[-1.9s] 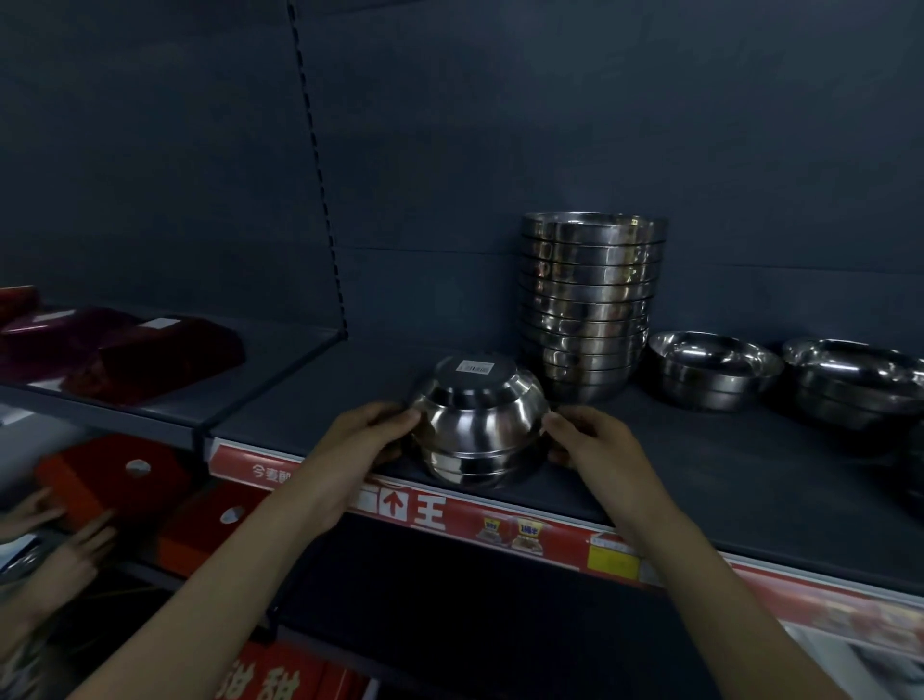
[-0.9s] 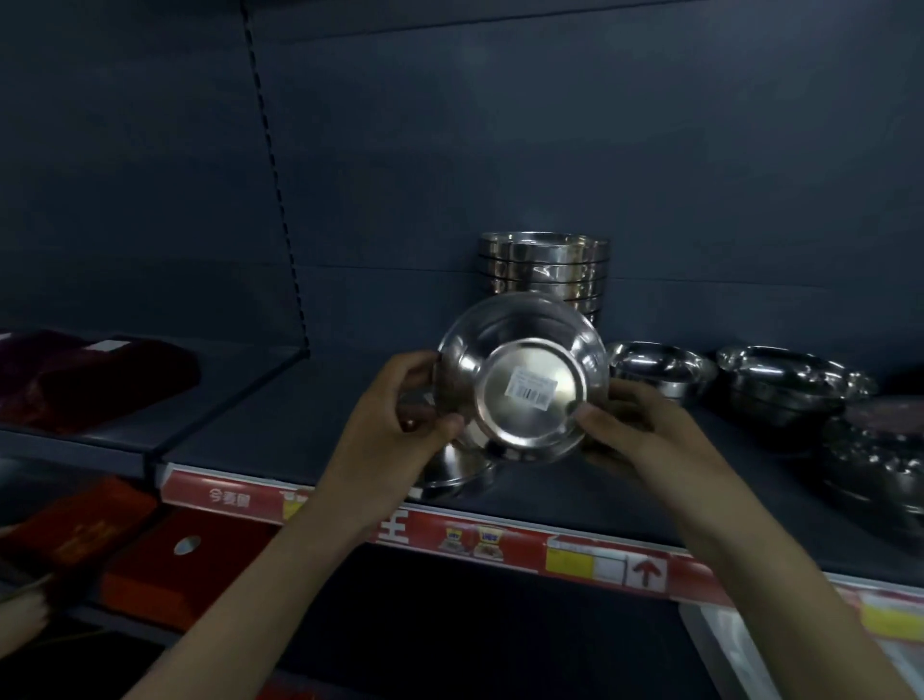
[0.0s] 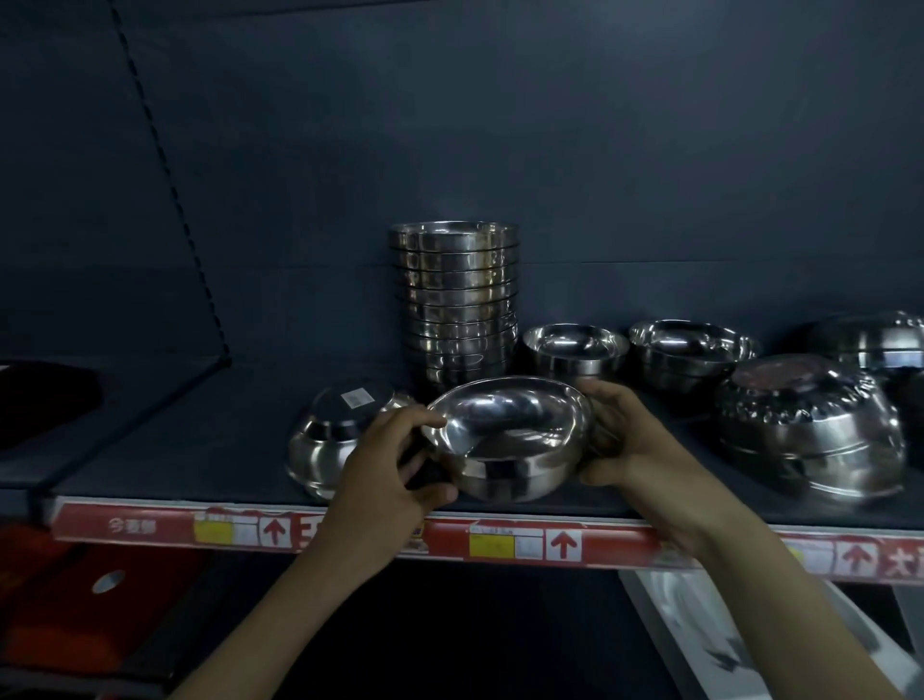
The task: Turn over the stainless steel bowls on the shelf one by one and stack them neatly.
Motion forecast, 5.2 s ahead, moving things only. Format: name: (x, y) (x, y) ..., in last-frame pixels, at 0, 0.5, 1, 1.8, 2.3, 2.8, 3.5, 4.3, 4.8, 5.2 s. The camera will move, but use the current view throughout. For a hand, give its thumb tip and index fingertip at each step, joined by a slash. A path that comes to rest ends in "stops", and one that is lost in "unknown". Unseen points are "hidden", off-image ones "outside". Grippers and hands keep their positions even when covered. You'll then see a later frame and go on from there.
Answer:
plain steel bowl with barcode sticker: (510, 436) (511, 428) (480, 256) (448, 202) (452, 224) stops
plain steel bowl with barcode sticker: (346, 437) (346, 437) (346, 437) (346, 437) (346, 437) (346, 437) (349, 440) (410, 390) (461, 419) (463, 430)
left hand: (456, 498)/(454, 426) (479, 485)/(448, 393) (420, 299)/(419, 235) (413, 207)/(414, 195) (417, 232)/(421, 227) (338, 350)/(311, 327) (336, 444)/(334, 429) (383, 449)/(352, 377) (403, 456)/(388, 400) (396, 463)/(394, 427)
right hand: (583, 489)/(569, 391) (566, 480)/(561, 391) (533, 290)/(550, 227) (481, 200)/(482, 190) (484, 228)/(483, 228) (468, 340)/(479, 312) (402, 426)/(407, 416) (467, 434)/(502, 349) (509, 457)/(527, 380) (535, 463)/(525, 419)

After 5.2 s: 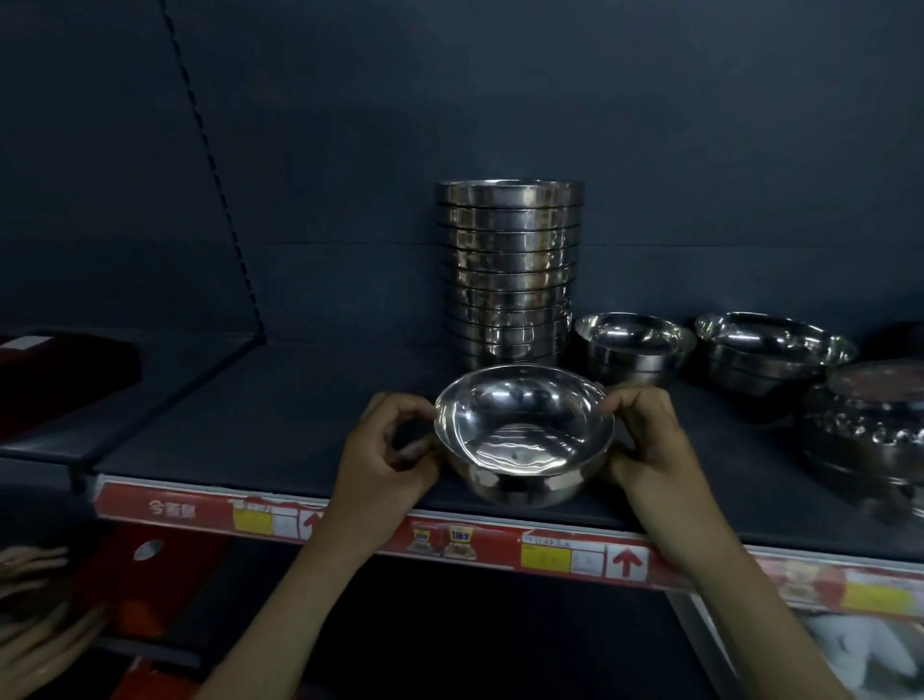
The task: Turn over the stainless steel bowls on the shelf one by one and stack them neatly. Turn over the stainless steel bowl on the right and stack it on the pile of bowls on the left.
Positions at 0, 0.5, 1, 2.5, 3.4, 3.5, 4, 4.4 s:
plain steel bowl with barcode sticker: (524, 433) (524, 429) (528, 230) (510, 173) stops
embossed steel bowl with red label: (873, 410) (873, 410) (873, 410) (873, 410) outside outside outside outside
left hand: (442, 460)/(443, 422) (453, 456)/(439, 385) (448, 272)/(451, 213) (475, 224)/(455, 170) (896, 471)/(832, 396) (886, 469)/(831, 390) (900, 483)/(824, 373) (864, 436)/(865, 421)
right hand: (594, 468)/(591, 422) (608, 467)/(595, 408) (594, 245)/(638, 157) (598, 213)/(638, 180) outside outside outside outside

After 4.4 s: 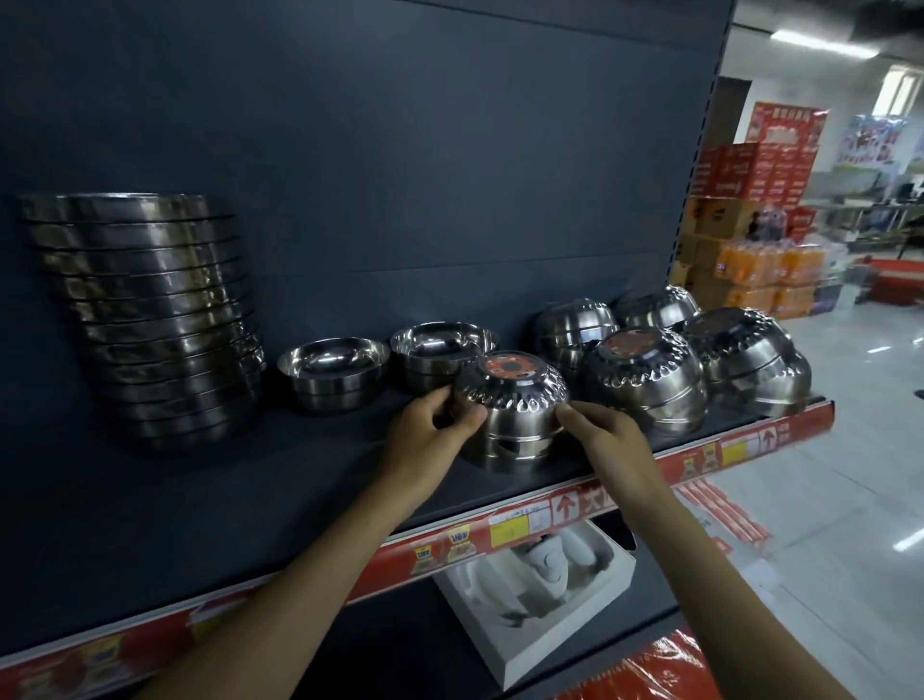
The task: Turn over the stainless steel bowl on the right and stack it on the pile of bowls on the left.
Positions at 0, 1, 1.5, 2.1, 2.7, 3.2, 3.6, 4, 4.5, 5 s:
embossed steel bowl with red label: (511, 395) (315, 399) (330, 447) (325, 441) (318, 350) (326, 318) (333, 345) (329, 346) (323, 354) (322, 354)
left hand: (487, 410)/(486, 398) (278, 457)/(244, 385) (300, 502)/(274, 416) (287, 490)/(269, 405) (298, 408)/(251, 340) (325, 375)/(272, 318) (331, 388)/(290, 339) (324, 391)/(282, 341) (320, 393)/(285, 347) (314, 396)/(288, 355)
right hand: (558, 407)/(551, 431) (372, 455)/(403, 366) (402, 466)/(395, 390) (404, 458)/(401, 399) (368, 383)/(387, 329) (383, 343)/(373, 304) (384, 375)/(373, 344) (362, 386)/(362, 334) (357, 387)/(368, 338) (350, 385)/(372, 347)

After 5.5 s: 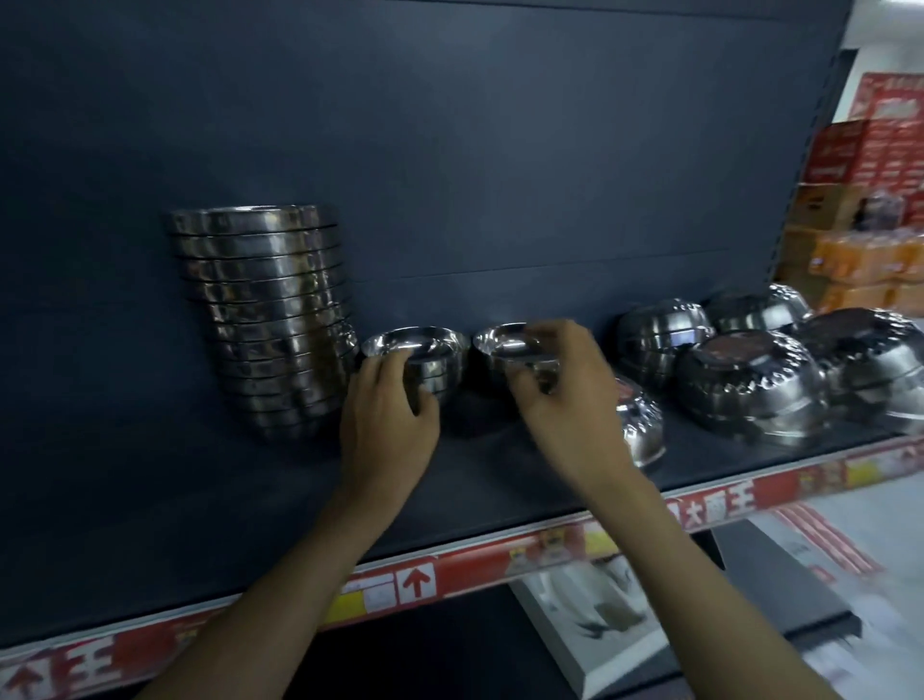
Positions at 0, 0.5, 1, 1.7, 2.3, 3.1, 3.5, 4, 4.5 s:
embossed steel bowl with red label: (635, 423) (601, 419) (565, 421) (481, 393) (494, 414) (480, 431) (476, 416) (424, 301) (424, 305)
left hand: (420, 387)/(411, 350) (564, 418)/(559, 421) (536, 415)/(528, 396) (438, 445)/(416, 376) (441, 458)/(427, 374) (417, 463)/(415, 397) (437, 447)/(419, 383) (409, 361)/(352, 297) (408, 366)/(356, 312)
right hand: (518, 365)/(526, 332) (670, 412)/(663, 411) (628, 408)/(617, 399) (531, 425)/(548, 379) (543, 460)/(554, 376) (545, 455)/(550, 422) (516, 440)/(539, 409) (472, 327)/(476, 295) (470, 331)/(470, 302)

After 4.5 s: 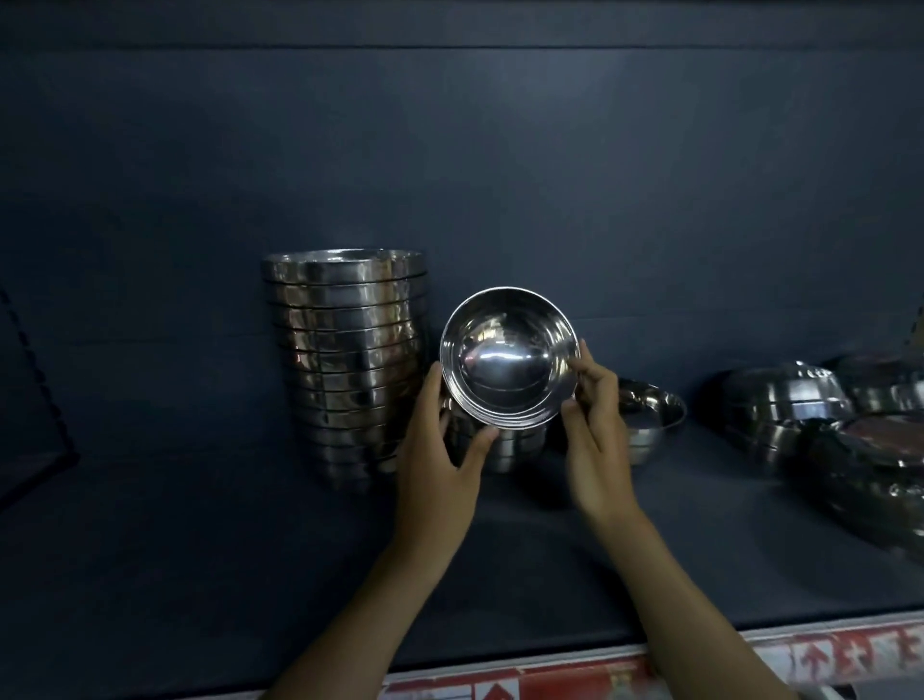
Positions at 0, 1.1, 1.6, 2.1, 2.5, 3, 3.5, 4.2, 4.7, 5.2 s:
embossed steel bowl with red label: (510, 358) (500, 401) (490, 391) stops
embossed steel bowl with red label: (875, 469) (875, 469) (875, 469) (875, 469) (889, 466) (881, 463) (872, 473) (879, 422) (613, 442) (600, 444)
left hand: (491, 426)/(439, 364) (490, 447)/(439, 392) (489, 456)/(453, 400) (651, 465)/(635, 413) (923, 542)/(848, 451) outside/(863, 434) (879, 473)/(850, 456) (891, 451)/(854, 432) (604, 505)/(575, 433) (573, 520)/(543, 429)
right hand: (562, 393)/(563, 359) (510, 449)/(539, 377) (515, 454)/(542, 380) (794, 455)/(810, 408) outside outside outside outside (692, 499)/(702, 419) (645, 533)/(685, 425)

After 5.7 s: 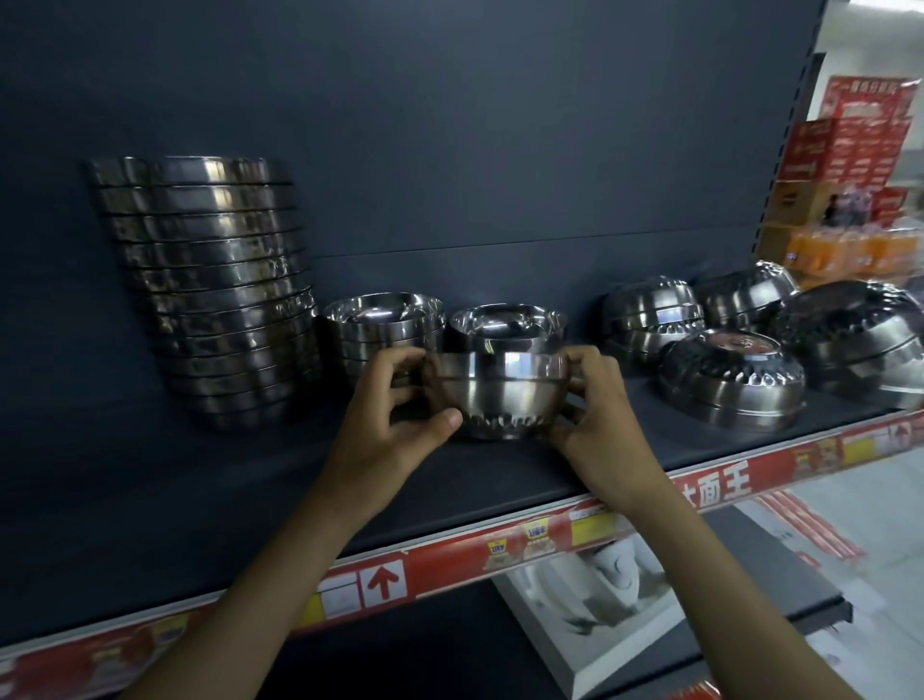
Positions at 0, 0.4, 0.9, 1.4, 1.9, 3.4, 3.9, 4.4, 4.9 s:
embossed steel bowl with red label: (498, 394) (489, 400) (488, 394) (431, 253) (387, 249) (375, 295) stops
left hand: (465, 416)/(437, 359) (455, 436)/(435, 386) (461, 423)/(437, 367) (391, 297)/(350, 237) (362, 300)/(346, 261) (384, 359)/(367, 308) (396, 360)/(391, 309) (655, 378)/(637, 351) (691, 387)/(684, 364)
right hand: (542, 426)/(545, 369) (561, 428)/(538, 380) (544, 422)/(549, 385) (478, 294)/(514, 245) (436, 282)/(455, 237) (418, 353)/(427, 272) (453, 358)/(449, 287) (789, 366)/(789, 343) (802, 398)/(784, 395)

